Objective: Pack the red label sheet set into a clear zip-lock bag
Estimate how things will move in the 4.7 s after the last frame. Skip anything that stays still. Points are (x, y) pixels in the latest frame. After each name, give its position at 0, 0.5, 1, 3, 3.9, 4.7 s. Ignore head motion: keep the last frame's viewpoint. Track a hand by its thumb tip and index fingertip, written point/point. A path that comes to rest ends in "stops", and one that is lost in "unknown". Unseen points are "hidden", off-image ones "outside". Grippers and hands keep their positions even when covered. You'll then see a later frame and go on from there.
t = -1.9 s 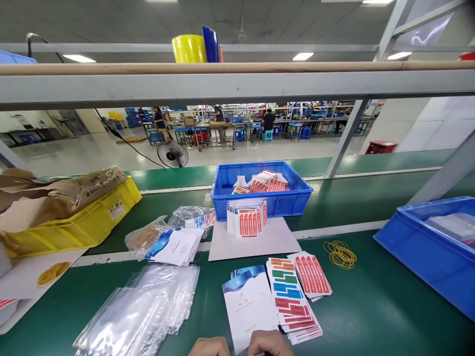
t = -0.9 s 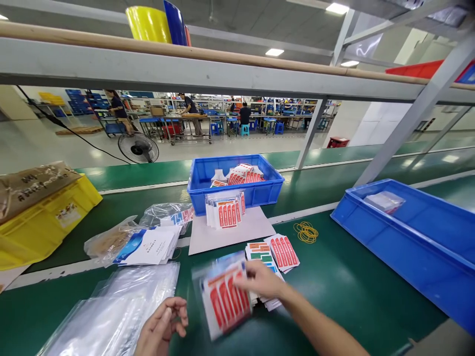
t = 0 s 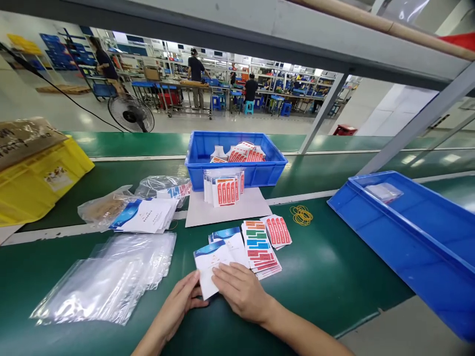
white and blue booklet: (213, 267) (200, 284) (206, 282) (188, 275) hidden hidden
multicolour label sheet: (259, 245) (260, 246) (258, 250) (217, 282) hidden hidden
red label sheet: (277, 230) (277, 230) (277, 230) (281, 229) (197, 316) (183, 328)
left hand: (204, 272)/(211, 270) (197, 275)/(196, 263) (200, 275)/(200, 263) (212, 282)/(201, 265) (192, 331)/(206, 325) (111, 314)/(107, 328)
right hand: (220, 298)/(208, 285) (257, 228)/(252, 218) (252, 228)/(253, 229) (286, 211)/(290, 218) (201, 321)/(191, 295) (198, 311)/(199, 289)

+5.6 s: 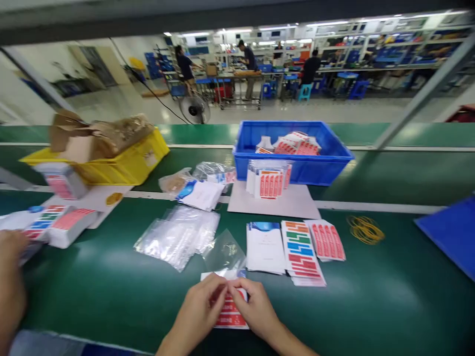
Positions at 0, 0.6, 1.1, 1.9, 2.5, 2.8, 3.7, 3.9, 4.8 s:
red label sheet: (231, 310) (235, 292) (234, 291) (244, 304) (258, 327) (263, 338) (266, 343) (266, 350) (244, 329)
clear zip-lock bag: (224, 257) (192, 292) (173, 299) (187, 303) (196, 304) (200, 311) (206, 305) (208, 305) (212, 301)
left hand: (228, 290)/(231, 296) (224, 311)/(219, 316) (169, 292)/(170, 303) (216, 298)/(215, 308) (227, 308)/(228, 316) (232, 311)/(233, 323) (236, 313)/(238, 319) (239, 314)/(242, 320) (236, 309)/(236, 319)

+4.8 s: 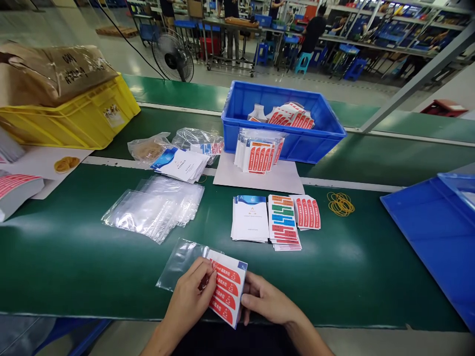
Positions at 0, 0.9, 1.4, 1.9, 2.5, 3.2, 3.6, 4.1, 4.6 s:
red label sheet: (223, 290) (199, 268) (211, 269) (216, 262) (224, 284) (223, 294) (227, 296) (226, 291) (226, 292)
clear zip-lock bag: (190, 270) (201, 266) (210, 266) (216, 258) (223, 279) (219, 290) stops
left hand: (216, 274)/(215, 282) (214, 236)/(216, 244) (221, 242)/(221, 245) (215, 235)/(215, 242) (221, 250)/(215, 258) (220, 257)/(218, 252) (210, 236)/(202, 241) (218, 246)/(214, 246) (212, 251)/(210, 255)
right hand: (238, 300)/(227, 285) (234, 247)/(232, 246) (236, 247)/(233, 239) (239, 251)/(237, 241) (247, 242)/(250, 254) (225, 273)/(233, 276) (225, 271)/(225, 274) (226, 268)/(228, 273) (225, 268)/(224, 272)

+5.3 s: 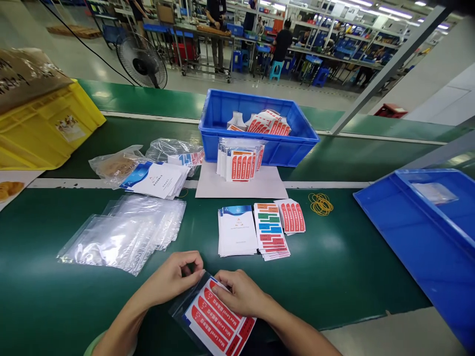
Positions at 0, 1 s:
red label sheet: (217, 319) (215, 304)
clear zip-lock bag: (213, 316) (214, 299)
left hand: (199, 267)/(195, 272) (206, 274)/(194, 291)
right hand: (217, 288)/(216, 293) (229, 267)/(232, 277)

